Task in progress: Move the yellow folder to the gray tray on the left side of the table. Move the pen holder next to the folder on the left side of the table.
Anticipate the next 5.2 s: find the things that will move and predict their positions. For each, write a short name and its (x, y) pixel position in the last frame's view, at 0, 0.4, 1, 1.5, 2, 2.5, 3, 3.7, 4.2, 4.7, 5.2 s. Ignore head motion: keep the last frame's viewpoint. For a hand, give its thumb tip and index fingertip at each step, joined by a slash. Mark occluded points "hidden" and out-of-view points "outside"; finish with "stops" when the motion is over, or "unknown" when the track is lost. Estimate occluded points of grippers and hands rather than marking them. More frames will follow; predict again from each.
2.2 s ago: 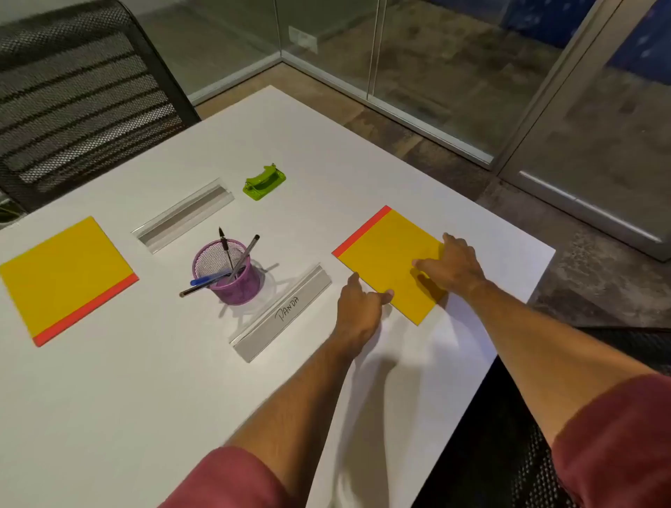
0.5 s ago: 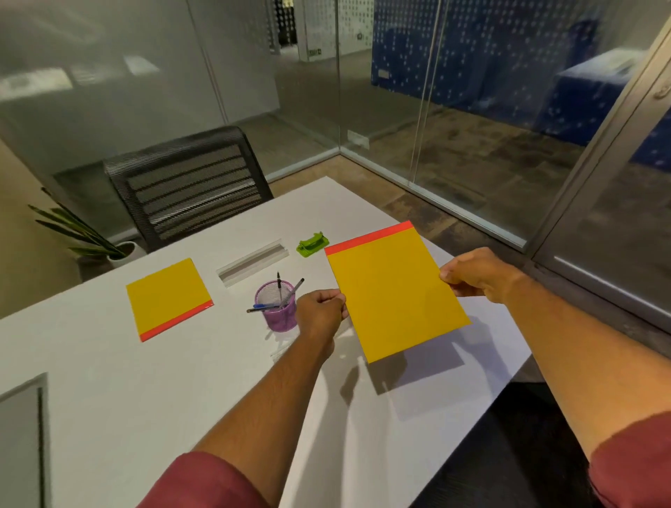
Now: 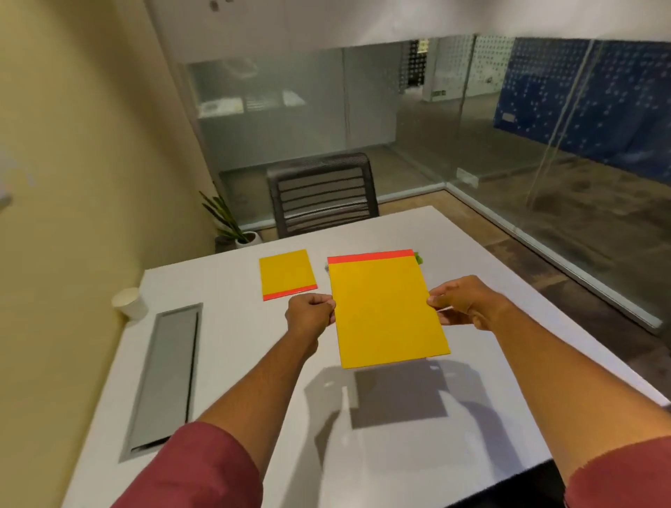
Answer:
yellow folder with red strip: (385, 307) (287, 346) (187, 394) (155, 402) (150, 383) (149, 379) (140, 383) (134, 384) stops
left hand: (331, 305)/(332, 302) (226, 358)/(228, 355) (118, 408)/(121, 404) (87, 416)/(95, 410) (98, 382)/(102, 382) (129, 404)/(98, 374) (120, 406)/(89, 382) (129, 399)/(97, 367) (174, 389)/(147, 349) (256, 363)/(236, 320) (331, 336)/(314, 300)
right hand: (431, 302)/(430, 300) (327, 335)/(329, 330) (218, 377)/(224, 376) (183, 381)/(185, 378) (179, 366)/(179, 363) (176, 365)/(179, 363) (169, 368)/(169, 366) (154, 375)/(178, 348) (201, 374)/(232, 332) (291, 345)/(326, 313) (360, 308)/(384, 299)

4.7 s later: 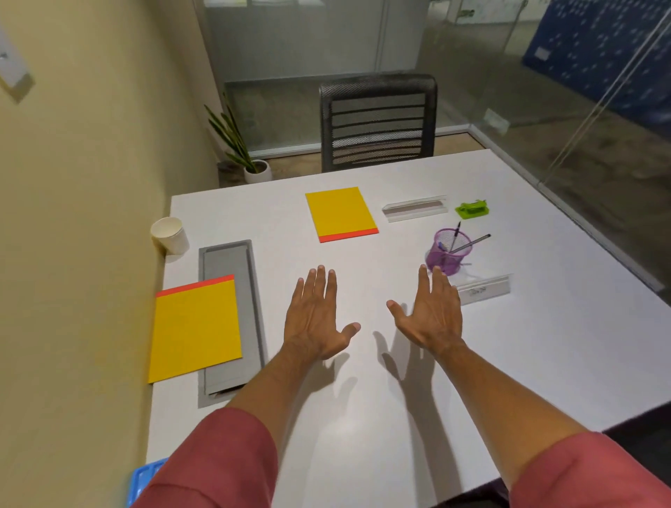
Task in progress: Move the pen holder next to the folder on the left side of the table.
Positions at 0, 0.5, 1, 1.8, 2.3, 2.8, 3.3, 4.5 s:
purple mesh pen holder with pens: (449, 251) (449, 251) (446, 254) (433, 252) (369, 271) (282, 329) (207, 370) (160, 402)
left hand: (362, 317)/(332, 266) (427, 290)/(403, 248) (424, 247)/(421, 244) (417, 246)/(419, 243) (352, 274)/(352, 270) (257, 346)/(256, 341) (187, 426)/(181, 406) (239, 465)/(190, 418)
right hand: (394, 298)/(430, 266) (456, 262)/(478, 253) (469, 249)/(473, 249) (457, 248)/(454, 246) (392, 266)/(391, 265) (302, 322)/(302, 325) (228, 361)/(225, 366) (170, 387)/(176, 389)

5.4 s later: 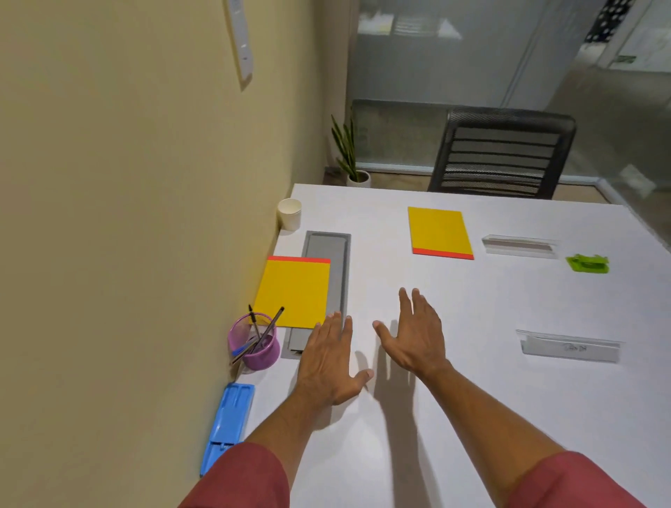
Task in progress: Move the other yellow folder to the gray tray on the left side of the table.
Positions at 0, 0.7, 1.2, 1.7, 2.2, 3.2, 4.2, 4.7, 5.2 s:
yellow folder with red strip: (439, 233) (439, 233) (439, 233) (439, 233) (441, 231) (435, 224) (393, 243) (381, 254) (371, 246)
left hand: (375, 364)/(350, 310) (443, 302)/(416, 262) (443, 276)/(418, 244) (436, 261)/(420, 246) (428, 251)/(422, 240) (421, 229)/(417, 226) (392, 208)/(394, 204) (370, 212)/(363, 199) (327, 248)/(326, 242)
right hand: (379, 316)/(409, 285) (456, 281)/(483, 260) (457, 266)/(483, 248) (449, 251)/(468, 250) (458, 248)/(465, 253) (456, 256)/(457, 253) (431, 230)/(427, 223) (414, 240)/(415, 239) (407, 246)/(405, 245)

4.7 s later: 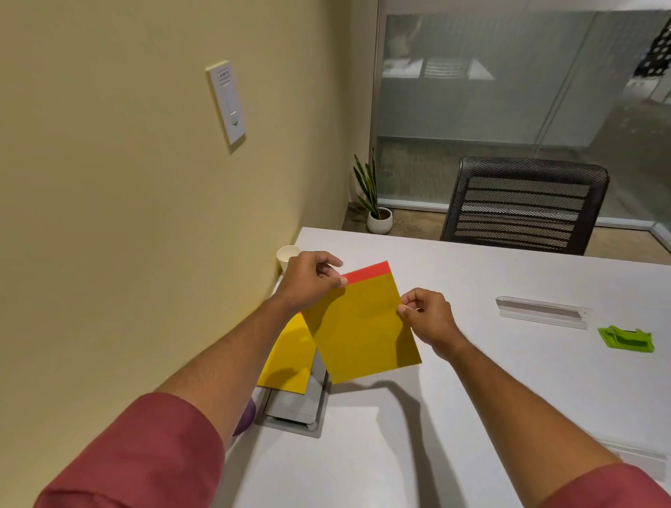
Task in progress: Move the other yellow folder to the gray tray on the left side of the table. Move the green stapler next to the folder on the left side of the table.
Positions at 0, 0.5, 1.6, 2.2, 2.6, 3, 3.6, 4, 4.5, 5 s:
yellow folder with red strip: (360, 324) (355, 313) (296, 350) (288, 351) (288, 351) (288, 351) (280, 342) stops
left hand: (345, 279)/(341, 264) (305, 310)/(305, 304) (286, 332)/(271, 300) (280, 341)/(262, 299) (281, 342)/(262, 300) (282, 342)/(263, 300) (302, 342)/(285, 296) (373, 344)/(358, 290) (492, 370)/(477, 310) (566, 373)/(554, 319)
right hand: (400, 309)/(400, 308) (395, 312)/(392, 312) (328, 342)/(327, 342) (310, 341)/(313, 341) (312, 340)/(313, 344) (313, 346)/(315, 351) (323, 338)/(350, 313) (396, 338)/(434, 311) (528, 362)/(579, 346) (595, 356)/(647, 356)

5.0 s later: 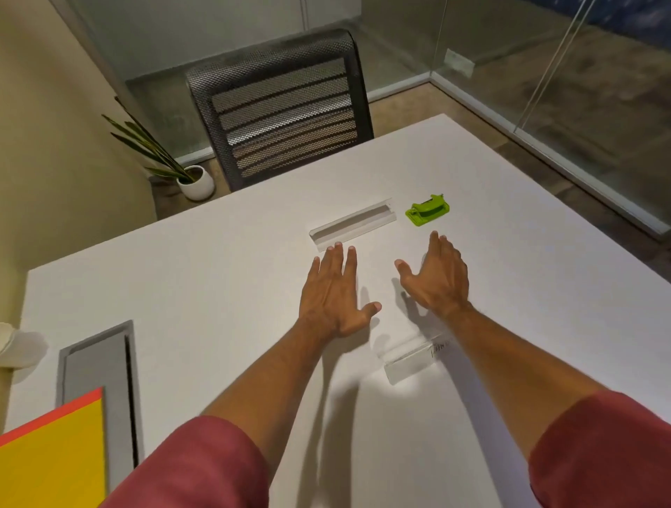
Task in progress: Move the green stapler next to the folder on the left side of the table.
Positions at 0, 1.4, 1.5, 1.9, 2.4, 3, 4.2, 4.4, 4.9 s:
green stapler (hole punch): (428, 209) (421, 222) (414, 224) (336, 265) (218, 368) (101, 420) (18, 405) (16, 402) (18, 395)
left hand: (380, 298)/(350, 243) (375, 290)/(348, 243) (371, 290)/(344, 245) (312, 302)/(290, 281) (179, 384)/(166, 366) (79, 459)/(69, 436) (20, 471)/outside stops
right hand: (401, 258)/(440, 230) (427, 221)/(432, 221) (419, 222)/(425, 222) (338, 266)/(336, 263) (212, 366)/(210, 367) (94, 416)/(95, 427) (11, 401)/(15, 397) (9, 400)/(13, 397) (9, 394)/(25, 389)

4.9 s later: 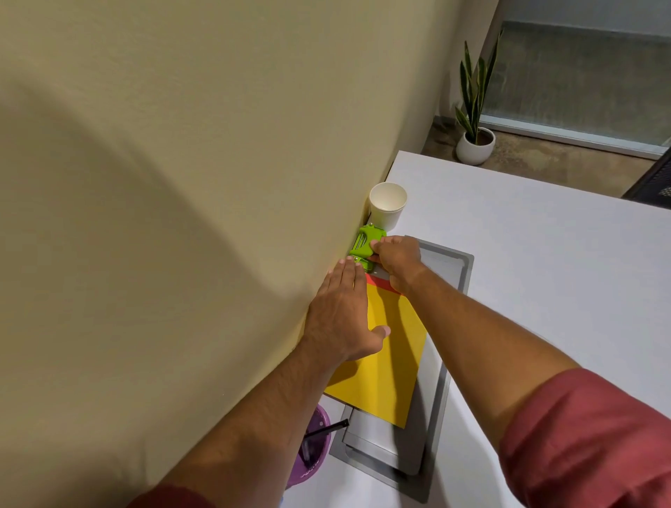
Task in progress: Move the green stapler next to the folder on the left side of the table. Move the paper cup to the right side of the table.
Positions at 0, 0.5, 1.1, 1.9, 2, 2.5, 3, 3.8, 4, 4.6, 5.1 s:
white paper cup: (387, 204) (387, 204) (387, 204) (384, 206) (385, 205) (411, 216) (484, 301) outside outside outside outside
left hand: (389, 322)/(360, 257) (394, 319)/(367, 256) (404, 284)/(387, 228) (400, 282)/(381, 228) (399, 283)/(380, 229) (415, 276)/(382, 225) (513, 354)/(471, 289) outside/(655, 507) outside outside outside
right hand: (366, 242)/(371, 245) (376, 244)/(386, 242) (411, 204)/(419, 206) (399, 205)/(409, 204) (400, 205)/(408, 204) (435, 211)/(437, 213) (524, 299)/(521, 310) outside outside outside outside

